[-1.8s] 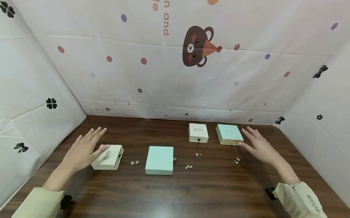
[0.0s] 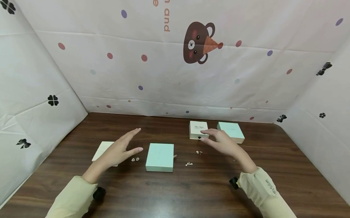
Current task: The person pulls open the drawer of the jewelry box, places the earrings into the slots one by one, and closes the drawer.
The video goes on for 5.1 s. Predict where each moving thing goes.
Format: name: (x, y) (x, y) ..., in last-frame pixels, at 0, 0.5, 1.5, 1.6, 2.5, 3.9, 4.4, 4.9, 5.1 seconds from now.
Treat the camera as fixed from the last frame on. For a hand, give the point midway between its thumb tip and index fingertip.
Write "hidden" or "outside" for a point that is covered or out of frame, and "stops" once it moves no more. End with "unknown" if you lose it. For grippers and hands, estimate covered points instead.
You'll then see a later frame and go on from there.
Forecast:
left hand: (141, 139) (148, 143) (156, 152) (156, 153) (156, 155) unknown
right hand: (202, 136) (191, 140) (179, 152) (178, 152) (175, 159) (181, 160) (183, 160) (186, 160) (187, 160)

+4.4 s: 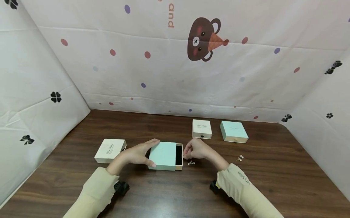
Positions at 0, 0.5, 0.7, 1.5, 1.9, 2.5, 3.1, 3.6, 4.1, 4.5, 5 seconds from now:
small pearl earring: (194, 163) (194, 163) (194, 163) (194, 163) (194, 163) (194, 163) (194, 163) (197, 164) (198, 156) (200, 151) (198, 155)
right hand: (186, 159) (189, 159) (190, 159) (194, 159) (195, 159) (198, 159) (199, 160) (199, 165) (201, 164) (202, 162) (201, 158)

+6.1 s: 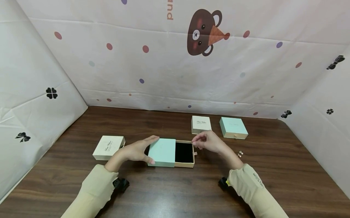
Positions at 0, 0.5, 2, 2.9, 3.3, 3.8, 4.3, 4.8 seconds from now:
small pearl earring: (192, 143) (191, 144) (184, 146) (184, 148) stops
right hand: (194, 145) (191, 146) (184, 148) (184, 151) (184, 152) (184, 150) (184, 151) (192, 146)

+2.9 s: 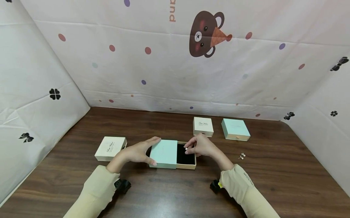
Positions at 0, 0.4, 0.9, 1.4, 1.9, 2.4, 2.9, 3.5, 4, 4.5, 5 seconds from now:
small pearl earring: hidden hidden hidden hidden hidden hidden hidden hidden (197, 158) (201, 155) (201, 148)
right hand: (186, 152) (186, 153) (186, 152) (186, 153) (194, 148) (200, 154) (199, 161) (199, 162) (201, 161) (204, 157) (202, 149)

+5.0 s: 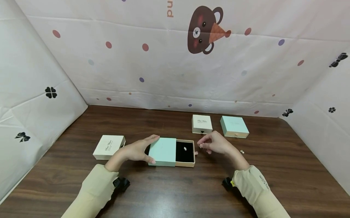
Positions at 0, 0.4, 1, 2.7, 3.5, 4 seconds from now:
small pearl earring: (200, 145) (198, 142) (192, 140) (187, 148) (186, 150) (185, 152)
right hand: (201, 147) (199, 144) (193, 141) (186, 146) (186, 153) (185, 156)

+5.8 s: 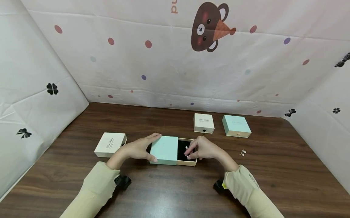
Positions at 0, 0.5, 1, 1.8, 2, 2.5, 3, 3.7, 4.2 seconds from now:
right hand: (187, 159) (192, 152) (200, 152) (199, 154) (198, 154) (195, 155) (193, 154) (189, 154) (187, 154)

